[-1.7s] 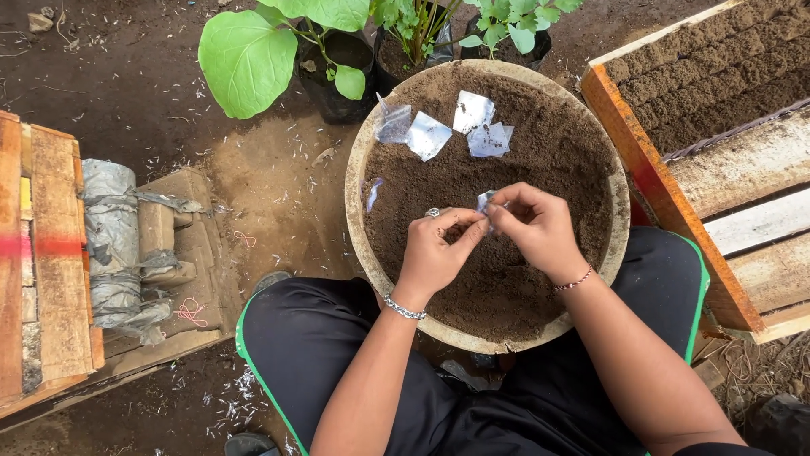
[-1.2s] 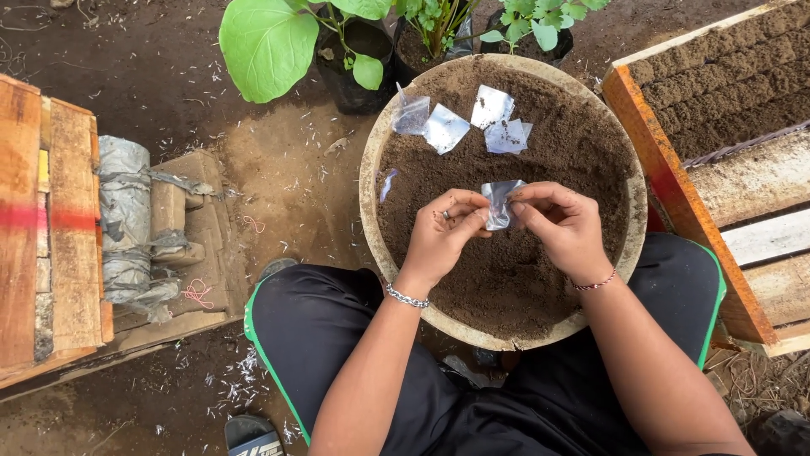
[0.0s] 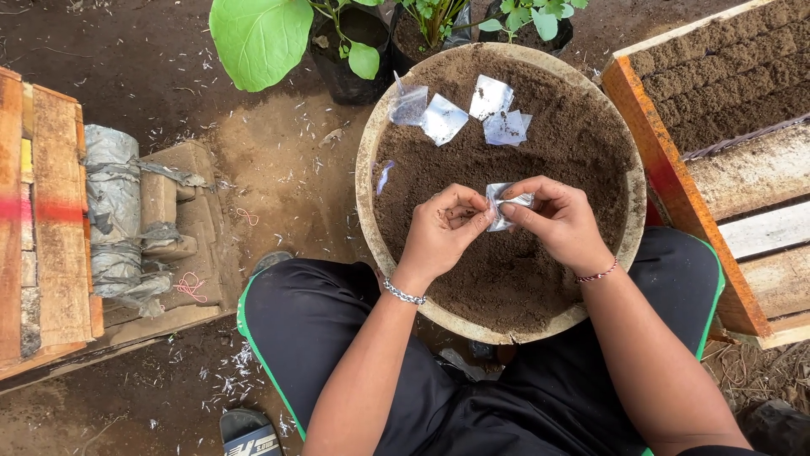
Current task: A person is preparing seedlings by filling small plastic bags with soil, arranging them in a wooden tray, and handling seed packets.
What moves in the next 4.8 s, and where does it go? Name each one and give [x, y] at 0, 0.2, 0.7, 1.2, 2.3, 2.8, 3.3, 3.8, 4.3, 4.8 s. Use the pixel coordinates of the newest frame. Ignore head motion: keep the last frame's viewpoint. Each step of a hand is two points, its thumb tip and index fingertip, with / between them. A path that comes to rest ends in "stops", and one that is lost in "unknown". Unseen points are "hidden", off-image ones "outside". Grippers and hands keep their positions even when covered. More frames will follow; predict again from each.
small clear plastic bag: [504, 206] [502, 204] [498, 200] [497, 204] [498, 255] [441, 225] [462, 234] [459, 231] [468, 226] [471, 213]
left hand: [493, 216]/[485, 206] [491, 212]/[489, 201] [488, 210]/[493, 197] [493, 218]/[490, 190] [498, 258]/[483, 254] [451, 228]/[443, 215] [463, 243]/[457, 223] [478, 242]/[464, 226] [469, 233]/[459, 213] [480, 231]/[476, 204]
right hand: [509, 209]/[510, 198] [508, 206]/[511, 197] [514, 202]/[517, 195] [515, 202]/[518, 199] [536, 191]/[536, 187] [567, 204]/[533, 202] [523, 242]/[516, 226] [587, 181]/[571, 227] [527, 224]/[522, 223] [562, 223]/[565, 185]

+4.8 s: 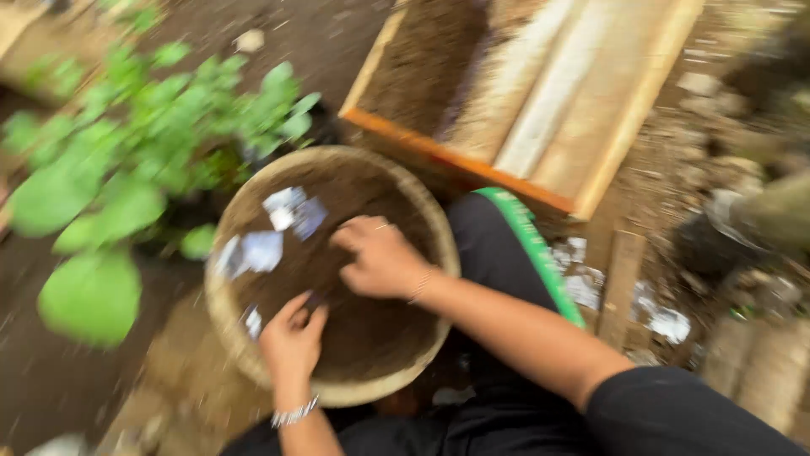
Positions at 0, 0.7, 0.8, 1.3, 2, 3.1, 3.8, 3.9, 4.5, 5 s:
small clear plastic bag: [310, 304] [347, 291] [351, 289] [313, 287] [340, 296] [357, 255] outside outside outside [490, 9]
left hand: [325, 311]/[312, 294] [352, 324]/[322, 286] [354, 318]/[334, 285] [282, 311]/[286, 292] [333, 315]/[313, 290] [278, 302]/[287, 280] unknown
right hand: [350, 271]/[331, 246] [314, 329]/[327, 310] [311, 323]/[323, 305] [358, 355]/[340, 331] [253, 256]/[265, 253] [333, 287]/[330, 278] outside outside outside outside

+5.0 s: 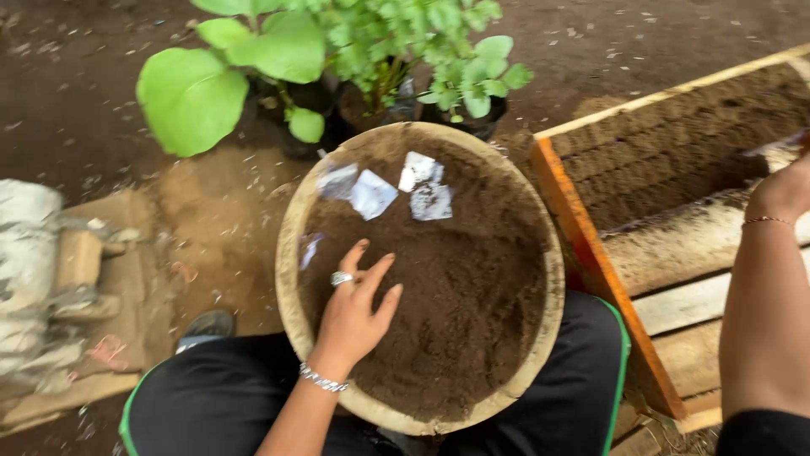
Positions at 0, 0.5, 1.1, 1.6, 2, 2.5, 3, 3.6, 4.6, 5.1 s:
small clear plastic bag: [432, 201] [431, 206] [471, 186] [453, 230] [399, 212] [433, 255] [417, 243] [414, 230] [435, 241] [434, 239]
left hand: [399, 290]/[395, 259] [402, 321]/[409, 286] [394, 291]/[396, 252] [424, 237]/[434, 240] [395, 210]/[390, 209] [439, 249]/[448, 243] [412, 244]/[406, 234] [390, 233]/[400, 230] [409, 253]/[409, 245] [409, 256]/[415, 235]
right hand: outside/[799, 130] [444, 217]/[431, 201] [456, 190]/[478, 206] [449, 237]/[445, 237] [470, 204]/[480, 184] [451, 258]/[453, 245] [462, 199]/[459, 200] [427, 231]/[427, 218] [440, 242]/[432, 239] [433, 249]/[434, 235]

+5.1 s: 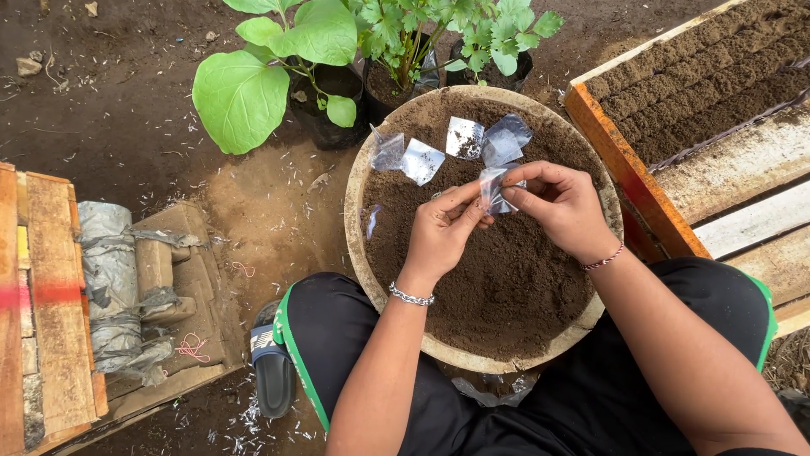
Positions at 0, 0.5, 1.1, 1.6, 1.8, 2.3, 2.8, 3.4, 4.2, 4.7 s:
small clear plastic bag: [500, 189] [494, 190] [437, 190] [484, 246] [486, 246] [470, 234] [454, 222] [468, 238] [478, 220] [494, 251]
left hand: [486, 202]/[490, 182] [481, 206]/[478, 178] [438, 211]/[437, 187] [488, 259]/[484, 244] [494, 253]/[484, 261] [454, 238]/[451, 223] [457, 243]/[454, 223] [469, 248]/[463, 228] [464, 256]/[446, 197] [511, 284]/[503, 258]
right hand: [506, 194]/[505, 181] [506, 196]/[505, 184] [428, 288]/[427, 256] [478, 198]/[485, 193] [485, 179]/[492, 187] [484, 191]/[482, 193] [476, 223]/[476, 231] [491, 190]/[482, 198] [468, 236]/[464, 226] [496, 263]/[489, 252]

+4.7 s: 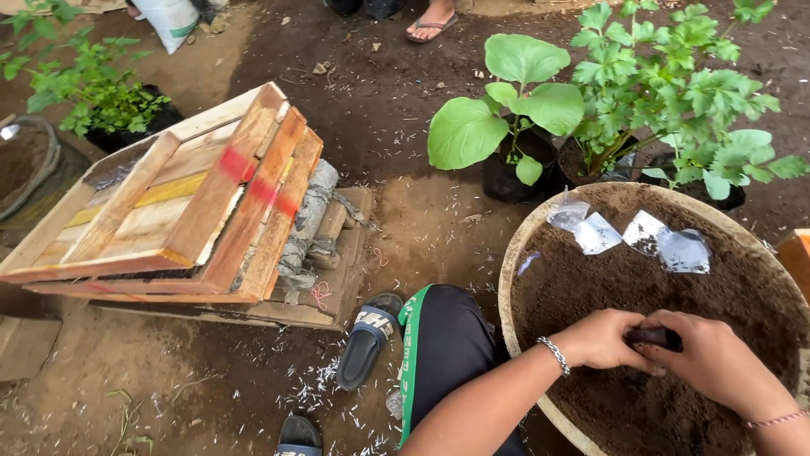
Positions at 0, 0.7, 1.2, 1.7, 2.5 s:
small clear plastic bag: [651, 338] [642, 324] [612, 286] [657, 324] [665, 333]
left hand: [660, 375]/[655, 351] [651, 355]/[656, 328] [622, 306]/[623, 277] [673, 342]/[677, 316] [678, 355]/[682, 332]
right hand: [646, 351]/[642, 339] [665, 315]/[669, 295] [603, 362]/[599, 338] [745, 254]/[725, 267] [718, 250]/[714, 260]

